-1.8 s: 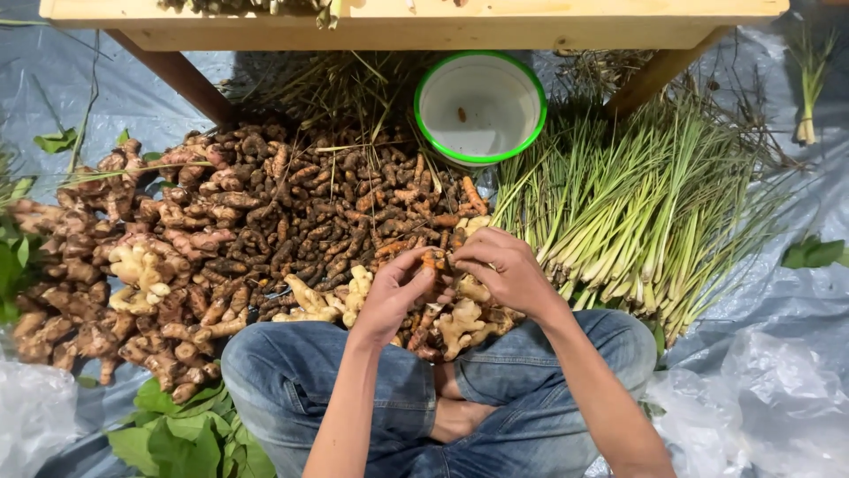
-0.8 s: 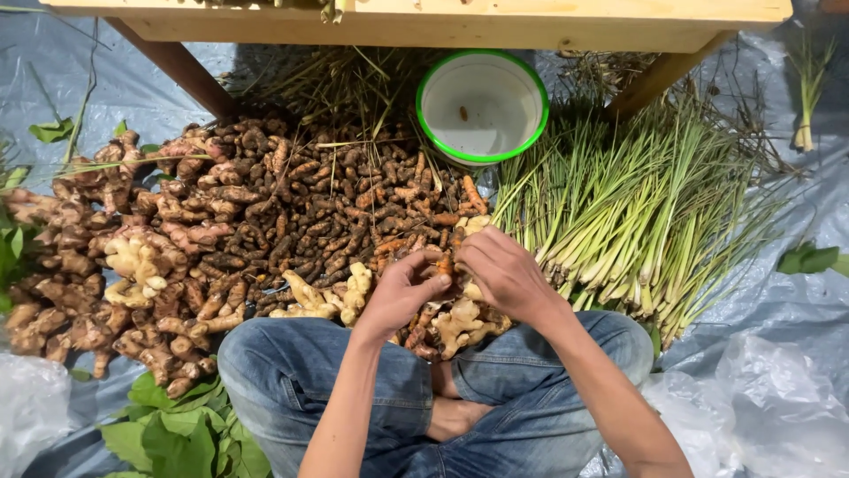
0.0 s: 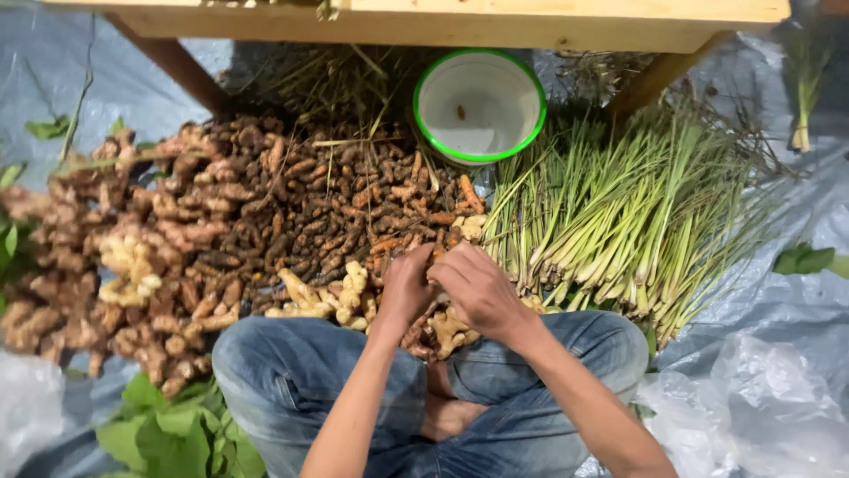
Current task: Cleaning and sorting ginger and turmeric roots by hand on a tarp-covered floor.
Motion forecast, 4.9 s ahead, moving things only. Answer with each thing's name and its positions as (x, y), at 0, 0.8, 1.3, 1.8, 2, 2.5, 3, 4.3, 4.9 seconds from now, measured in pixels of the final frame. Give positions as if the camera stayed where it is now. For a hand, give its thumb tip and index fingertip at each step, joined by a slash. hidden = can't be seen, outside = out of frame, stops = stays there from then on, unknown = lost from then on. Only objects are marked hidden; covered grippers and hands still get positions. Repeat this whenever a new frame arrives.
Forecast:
orange turmeric root: hidden (434, 265) (445, 254) (445, 256) (441, 249) (458, 255) (449, 251) (455, 250) (445, 249)
stained off-white cloth: hidden (461, 253) (467, 248) (473, 254) (479, 270) (489, 258) (486, 260) (482, 252) (467, 252)
left hand: (436, 274)/(439, 260) (422, 255)/(441, 237) (448, 260)/(449, 228) (454, 260)/(454, 234) (450, 255)/(444, 229) (463, 268)/(463, 245) (456, 261)/(452, 242) (460, 258)/(457, 238) (451, 256)/(446, 234)
right hand: (444, 272)/(430, 272) (476, 246)/(466, 240) (457, 258)/(462, 232) (458, 253)/(461, 237) (457, 270)/(458, 258) (467, 241)/(464, 237) (494, 238)/(488, 234) (488, 249)/(484, 236) (471, 257)/(469, 242)

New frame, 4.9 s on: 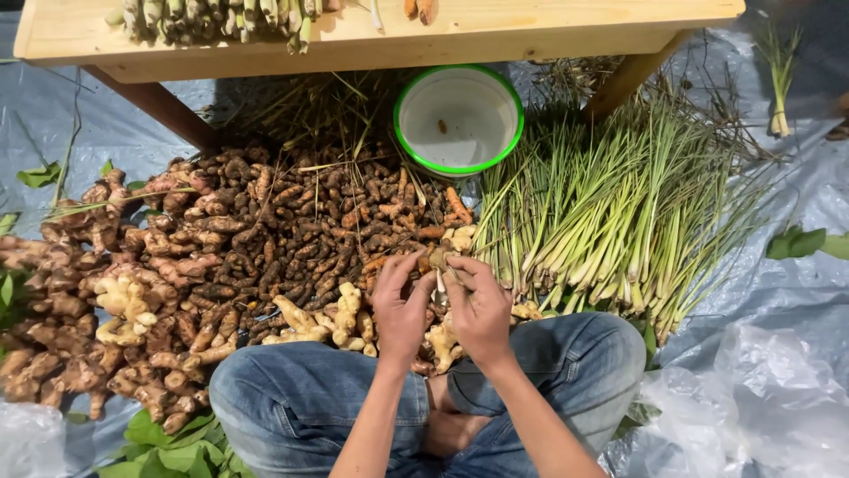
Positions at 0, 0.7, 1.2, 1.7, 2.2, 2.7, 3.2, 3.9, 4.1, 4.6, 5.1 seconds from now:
orange turmeric root: (426, 264) (430, 272) (435, 280) (439, 281) (439, 280) (440, 280) (443, 279) (442, 277) (441, 278) (441, 288) (439, 274)
stained off-white cloth: (446, 267) (458, 268) (463, 272) hidden hidden hidden hidden hidden hidden hidden hidden
left hand: (432, 271)/(426, 249) (429, 272)/(431, 254) (436, 285)/(441, 263) (436, 283)/(439, 262) (440, 290)/(443, 270) (440, 286)/(445, 265) (450, 292)/(446, 256) (442, 279)/(451, 262) (436, 279)/(444, 263) (437, 286)/(443, 262) (445, 278)/(445, 261)
right hand: (450, 271)/(447, 257) (457, 265)/(445, 258) (457, 272)/(449, 265) (460, 266)/(451, 265) (461, 273)/(449, 271) (461, 274)/(445, 273) (457, 272)/(450, 271) (445, 274)/(444, 276) (445, 269)/(443, 272) stops

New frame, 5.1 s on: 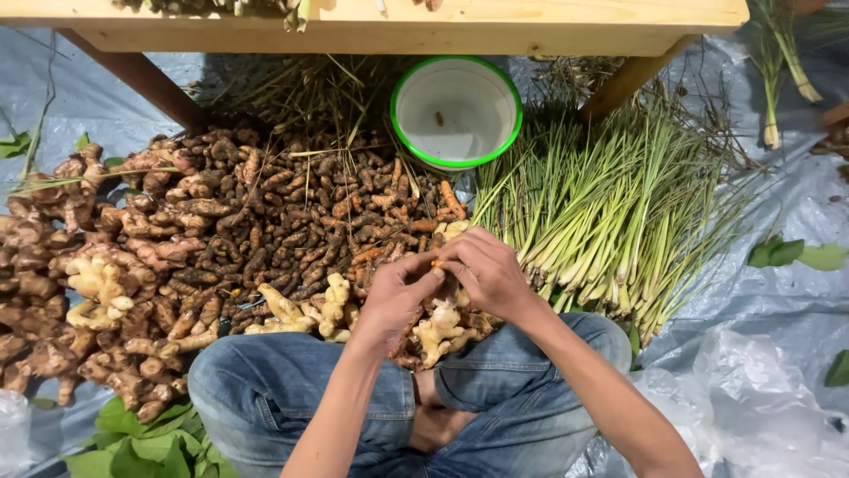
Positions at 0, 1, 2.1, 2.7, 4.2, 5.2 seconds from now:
orange turmeric root: (436, 268) (434, 232) (430, 238) (412, 239) (437, 247) (432, 241)
stained off-white cloth: hidden (448, 224) (451, 240) (455, 245) (467, 254) (447, 228)
left hand: (444, 272)/(443, 255) (441, 247)/(438, 214) (434, 242)/(431, 220) (400, 233)/(402, 221) (432, 241)/(435, 215) (443, 240)/(439, 215)
right hand: (439, 258)/(442, 261) (474, 222)/(460, 238) (435, 248)/(446, 252) (464, 255)/(471, 258) (460, 215)/(462, 217) (447, 224)/(440, 225)

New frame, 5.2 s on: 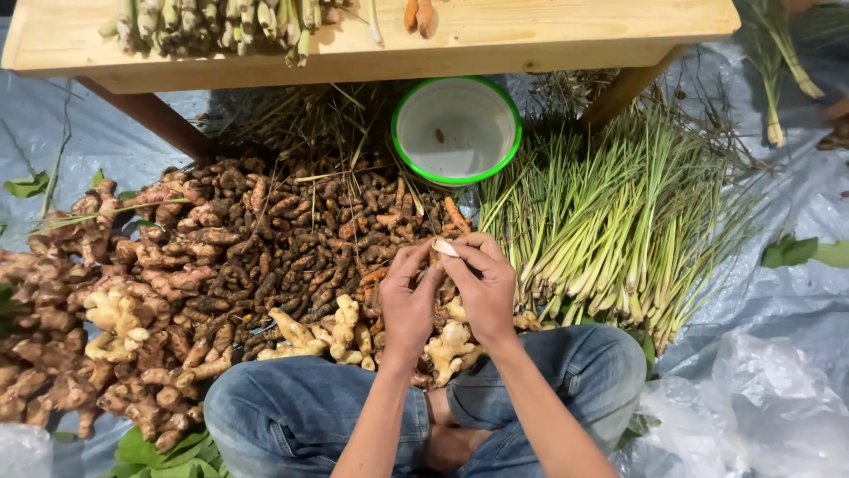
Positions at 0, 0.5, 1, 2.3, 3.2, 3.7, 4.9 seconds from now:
orange turmeric root: (432, 262) (451, 250) hidden (437, 236) (407, 247) (389, 242) (483, 108)
stained off-white cloth: (446, 250) (466, 254) (449, 240) (455, 262) (447, 301) (426, 229) (465, 176)
left hand: (443, 261)/(439, 236) (444, 271)/(443, 229) (439, 259)/(435, 230) (432, 247)/(428, 223) (408, 240)/(416, 221) (389, 236)/(403, 211) (476, 131)/(481, 96)
right hand: (446, 245)/(439, 246) (458, 246)/(454, 236) (441, 248)/(440, 243) (452, 217)/(442, 218) (452, 245)/(444, 258) (421, 259)/(413, 241) (497, 87)/(478, 103)

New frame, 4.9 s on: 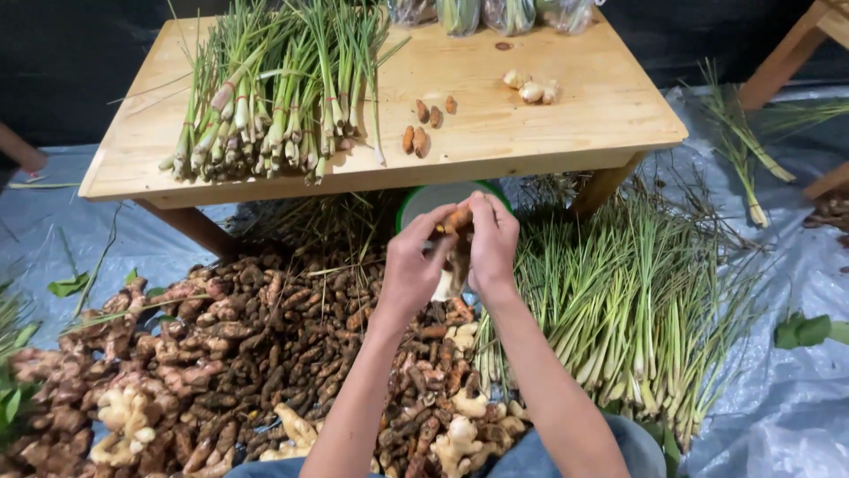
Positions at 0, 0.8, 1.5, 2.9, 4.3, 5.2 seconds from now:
orange turmeric root: (455, 220) (434, 135) (430, 123) (412, 130) stops
stained off-white cloth: (450, 270) (443, 189) (446, 172) (442, 323) (416, 350) (404, 323)
left hand: (455, 233)/(456, 205) (440, 144)/(421, 142) (430, 139)/(416, 127) (413, 310)/(417, 290) (403, 324)/(428, 324) (427, 319)/(429, 326)
right hand: (471, 193)/(457, 207) (456, 127)/(456, 138) (455, 122)/(448, 117) (457, 288)/(449, 285) (408, 327)/(407, 290) (424, 366)/(426, 330)

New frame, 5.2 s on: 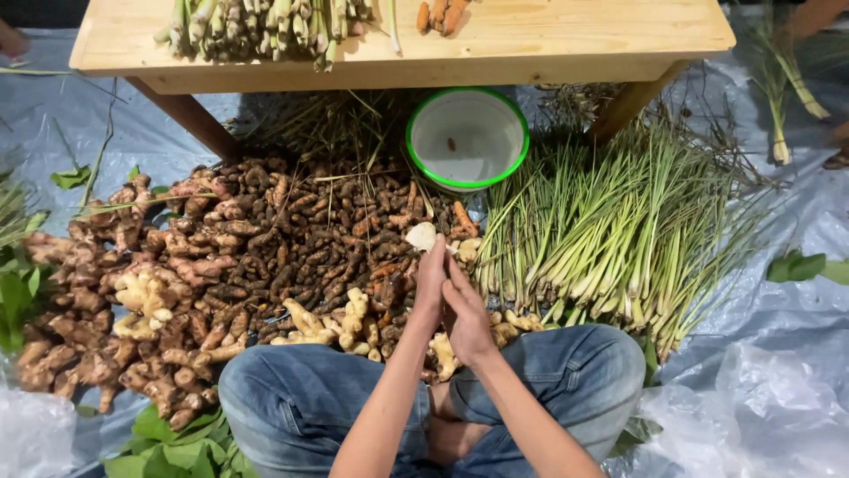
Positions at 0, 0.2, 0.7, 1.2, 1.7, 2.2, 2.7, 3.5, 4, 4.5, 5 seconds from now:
stained off-white cloth: (424, 240) (428, 246) (443, 269) (449, 273) (448, 266) (448, 274) (426, 250) (448, 323) (451, 295) (466, 299) (466, 300)
left hand: (446, 238)/(446, 250) (435, 222)/(434, 235) (439, 252)/(425, 258) (431, 246)/(455, 258) (416, 263)/(439, 267) (433, 259)/(445, 262) (486, 247)/(461, 254) (458, 294)/(463, 276) (432, 281)/(436, 280) (466, 302)/(463, 292) (466, 288)/(464, 286)
right hand: (444, 276)/(446, 247) (443, 292)/(439, 263) (471, 274)/(455, 269) (474, 261)/(462, 258) (426, 321)/(423, 312) (479, 267)/(468, 243) (488, 274)/(456, 263) (464, 283)/(447, 290) (469, 285)/(462, 283) (465, 283)/(463, 288) (468, 279)/(467, 290)

